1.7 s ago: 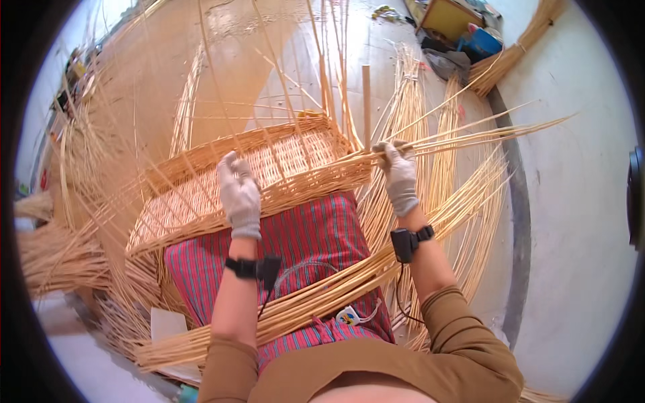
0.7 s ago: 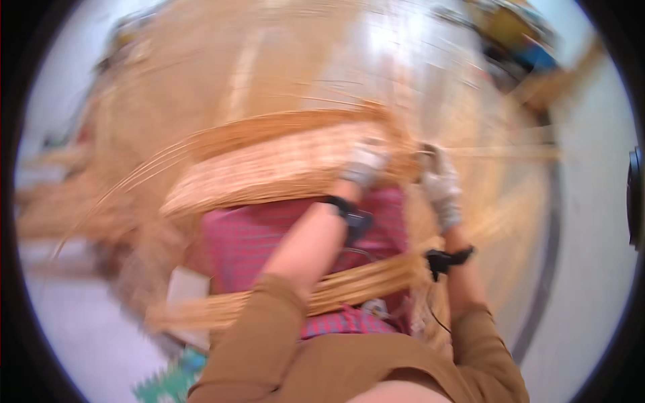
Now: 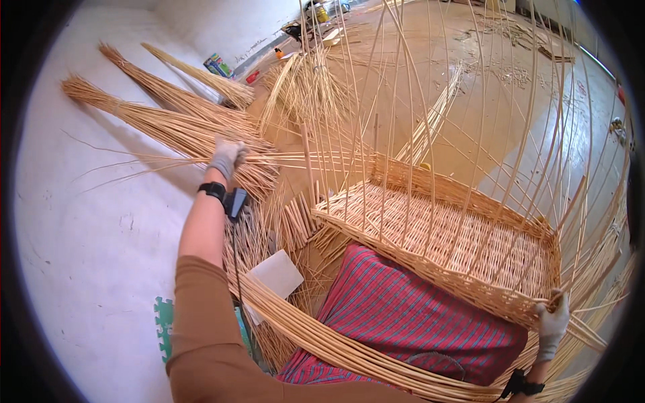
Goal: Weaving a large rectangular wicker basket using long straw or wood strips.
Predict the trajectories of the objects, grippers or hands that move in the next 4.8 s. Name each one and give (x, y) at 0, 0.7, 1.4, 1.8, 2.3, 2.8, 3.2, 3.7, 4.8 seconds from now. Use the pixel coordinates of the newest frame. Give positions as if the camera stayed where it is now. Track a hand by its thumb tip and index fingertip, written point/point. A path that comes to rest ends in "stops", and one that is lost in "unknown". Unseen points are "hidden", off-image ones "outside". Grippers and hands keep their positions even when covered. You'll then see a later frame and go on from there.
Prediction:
rectangular wicker basket: (448, 237) (446, 236) (461, 248) (455, 240) (452, 226) (442, 229) (442, 229) (442, 229) (458, 227)
left hand: (242, 142)/(220, 139) (259, 150)/(236, 136) (316, 192)/(319, 201) (318, 206)/(323, 210) (335, 188)/(336, 191) (324, 198)/(324, 187) (229, 142)/(231, 141) (240, 137)/(246, 137) (390, 256)/(389, 240)
right hand: (542, 309)/(553, 294) (543, 311)/(555, 292) (584, 282)/(593, 282) (581, 294)/(580, 302) (572, 311)/(575, 313) (500, 290)/(506, 273) (452, 309)/(452, 298) (428, 334)/(429, 325) (395, 342)/(398, 332)

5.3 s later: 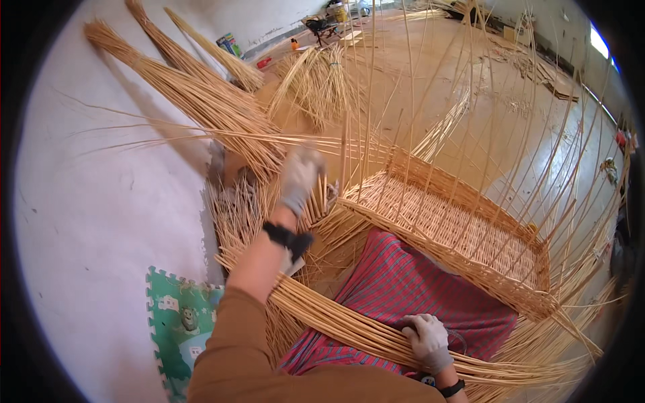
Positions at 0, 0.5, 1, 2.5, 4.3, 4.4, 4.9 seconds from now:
long thin wicker strip: hidden hidden hidden (480, 280) (496, 266) (502, 266) (523, 288)
left hand: (317, 153)/(320, 150) (408, 321)/(414, 313) (407, 311)/(413, 308) (372, 219)/(375, 216) (425, 226)/(417, 230) (428, 226)/(417, 229) (435, 217)/(429, 215)
right hand: (406, 330)/(409, 321) (395, 340)/(400, 332) (396, 339)/(400, 332) (505, 293)/(507, 295) (503, 264)/(488, 266) (503, 264)/(488, 265) (510, 278)/(513, 279)

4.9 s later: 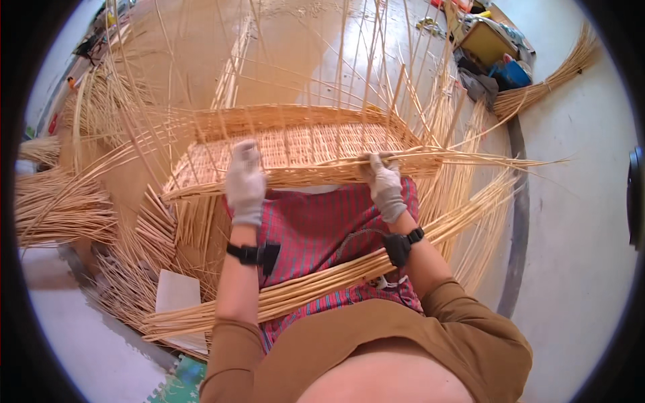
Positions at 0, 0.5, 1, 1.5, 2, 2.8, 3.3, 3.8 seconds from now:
rectangular wicker basket: (300, 149) (302, 147) (311, 151) (306, 149) (322, 152) (306, 152) (301, 157) (290, 150)
long thin wicker strip: (393, 154) (347, 96) (413, 154) (355, 89) (424, 158) (458, 161) (431, 75) (488, 145)
left hand: (263, 152)/(256, 154) (294, 159)/(293, 168) (284, 142)/(273, 142) (327, 154)/(324, 159) (326, 133)/(310, 131) (362, 155)/(356, 152) (405, 148)/(401, 152) (413, 166)/(424, 138)
right hand: (373, 154)/(378, 153) (351, 106)/(350, 96) (387, 148)/(385, 150) (366, 96)/(383, 71) (414, 149)/(410, 147) (448, 159)/(449, 155) (436, 85)/(440, 68) (488, 143)/(486, 136)

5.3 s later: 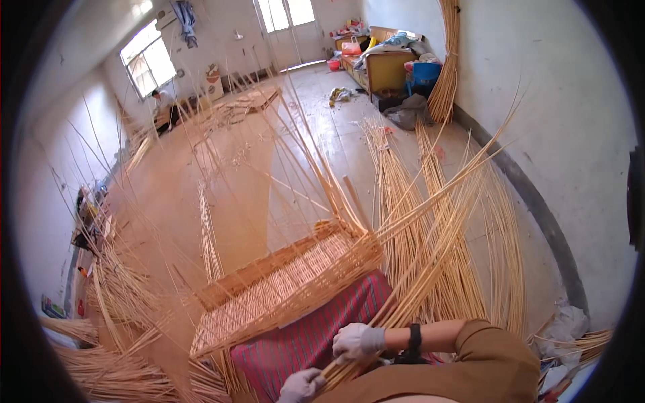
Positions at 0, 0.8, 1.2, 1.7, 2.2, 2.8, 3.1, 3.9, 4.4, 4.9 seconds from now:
rectangular wicker basket: (287, 287) (287, 287) (287, 287) (286, 287) (273, 292) stops
long thin wicker strip: hidden (278, 336) (289, 299) (309, 306) (215, 268) (239, 283) (284, 302) (304, 271) (271, 270) (306, 282)
left hand: (327, 380)/(326, 375) (242, 363)/(237, 359) (222, 349)/(207, 330) (229, 326)/(232, 329) (240, 327)/(244, 332) (241, 325)/(245, 332) (243, 325)/(240, 332) (266, 316)/(266, 313) (261, 313)/(263, 319) (259, 308)/(252, 318)
right hand: (339, 349)/(337, 343) (277, 338)/(275, 329) (289, 298)/(294, 296) (302, 308)/(307, 306) (205, 281)/(200, 270) (231, 285)/(233, 292) (289, 297)/(282, 310) (290, 278)/(292, 274) (260, 269)/(254, 268) (302, 280)/(297, 289)

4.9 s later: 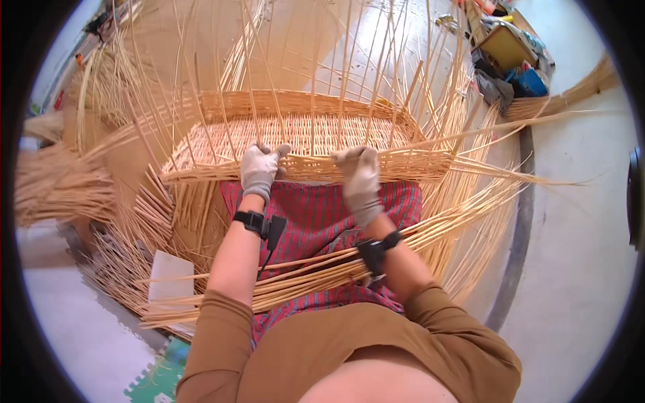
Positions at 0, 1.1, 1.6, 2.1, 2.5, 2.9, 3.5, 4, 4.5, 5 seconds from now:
rectangular wicker basket: (304, 138) (305, 136) (309, 136) (329, 142) (313, 144) (316, 144) (318, 149) (308, 147) (297, 142) (299, 139)
long thin wicker strip: (368, 152) (340, 90) (347, 59) (438, 163) (375, 57) (452, 161) (470, 158) (473, 138) hidden hidden
long thin wicker strip: hidden hidden hidden hidden hidden hidden hidden (371, 247) (371, 247) (297, 241)
left hand: (287, 146)/(269, 153) (329, 155)/(323, 161) (325, 149)/(320, 157) (326, 121)/(310, 118) (357, 144)/(349, 154) (363, 142)/(352, 144) (406, 153)/(400, 151) (399, 144)/(392, 150) (346, 169)/(341, 149) (222, 266)/(220, 261)
right hand: (373, 148)/(357, 153) (331, 105)/(329, 75) (344, 71)/(356, 57) (432, 158)/(434, 157) (375, 79)/(376, 57) (458, 147)/(451, 142) (463, 149)/(468, 145) (464, 130)/(473, 122) (410, 159)/(420, 142) (295, 278)/(285, 275)

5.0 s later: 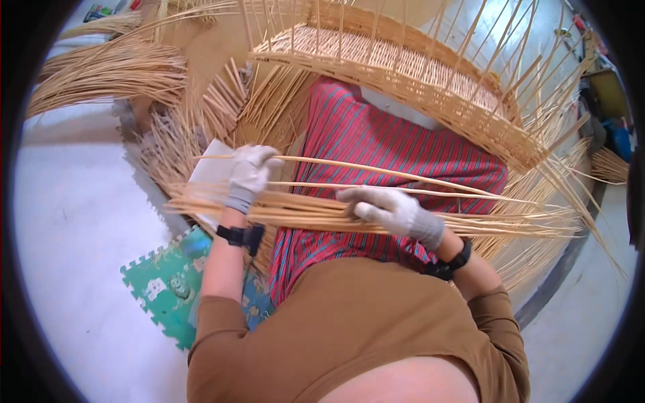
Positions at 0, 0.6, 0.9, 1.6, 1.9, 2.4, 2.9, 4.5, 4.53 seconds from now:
long thin wicker strip: (368, 168) (452, 91) (457, 107) (461, 100) outside (376, 7) (433, 88) (460, 30) (461, 53)
long thin wicker strip: (388, 189) (370, 136) (391, 121) (389, 160) (391, 163) (380, 153) (353, 219) stops
left hand: (281, 165)/(281, 158) (262, 77)/(263, 68) (277, 77)/(275, 71) (322, 64)/(317, 64) (327, 63)/(319, 69) (326, 62)/(315, 67) (334, 64)/(311, 64) (369, 70)/(366, 74) (370, 72)/(366, 74)
right hand: (358, 201)/(348, 195) (437, 97)/(448, 94) (476, 115)/(480, 117) (460, 90)/(464, 90) outside outside (449, 85)/(420, 77) (466, 39)/(455, 38) (485, 65)/(474, 62)

